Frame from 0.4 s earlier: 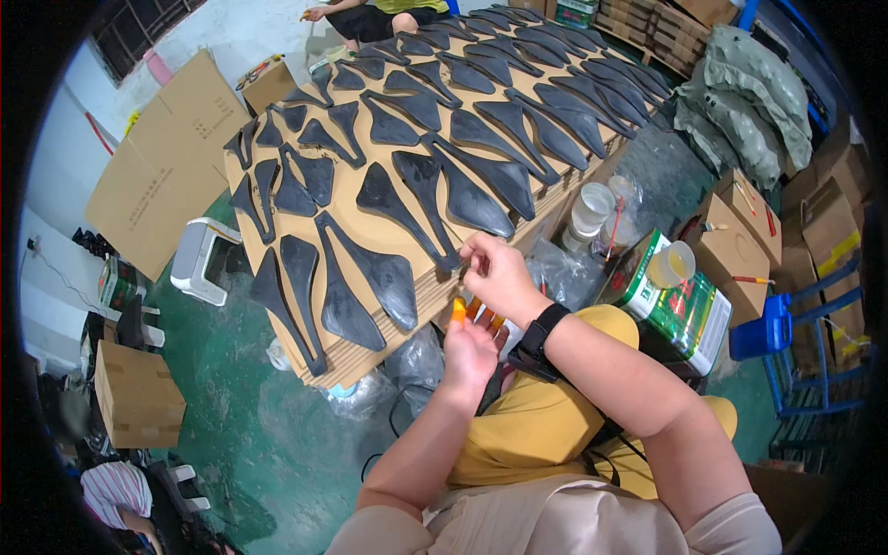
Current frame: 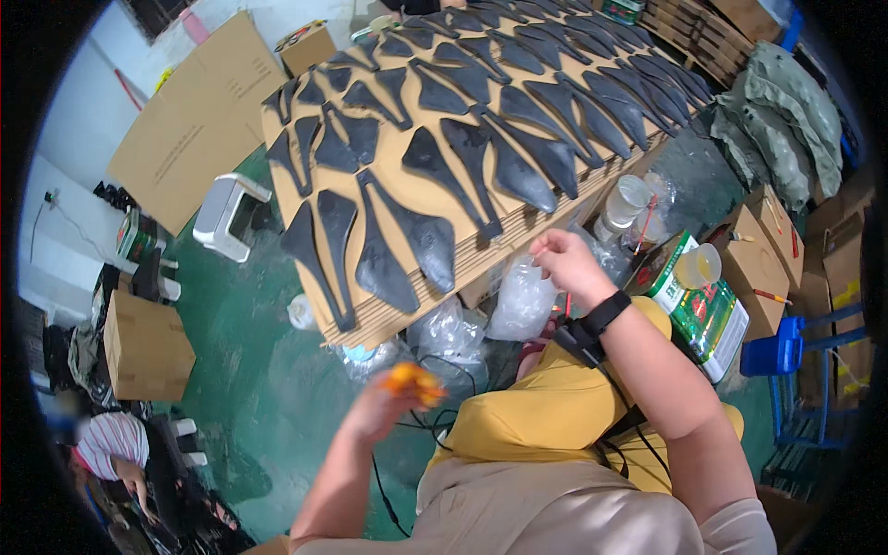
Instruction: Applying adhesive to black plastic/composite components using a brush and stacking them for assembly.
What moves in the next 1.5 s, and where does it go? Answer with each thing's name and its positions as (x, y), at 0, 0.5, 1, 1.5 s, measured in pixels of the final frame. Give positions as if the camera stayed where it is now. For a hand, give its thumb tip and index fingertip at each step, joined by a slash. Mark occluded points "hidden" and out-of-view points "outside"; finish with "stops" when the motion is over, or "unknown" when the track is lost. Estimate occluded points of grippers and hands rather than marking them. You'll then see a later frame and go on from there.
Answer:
cardboard sheet loaded with black plastic parts: (393, 166) (393, 166) (393, 166) (386, 142)
left hand: (400, 374)/(426, 374) (269, 314)/(295, 303) (246, 290)/(283, 276) (287, 285)/(299, 270)
right hand: (538, 258)/(534, 254) (529, 268)/(521, 259) (483, 278)/(471, 268) (468, 244)/(452, 219)

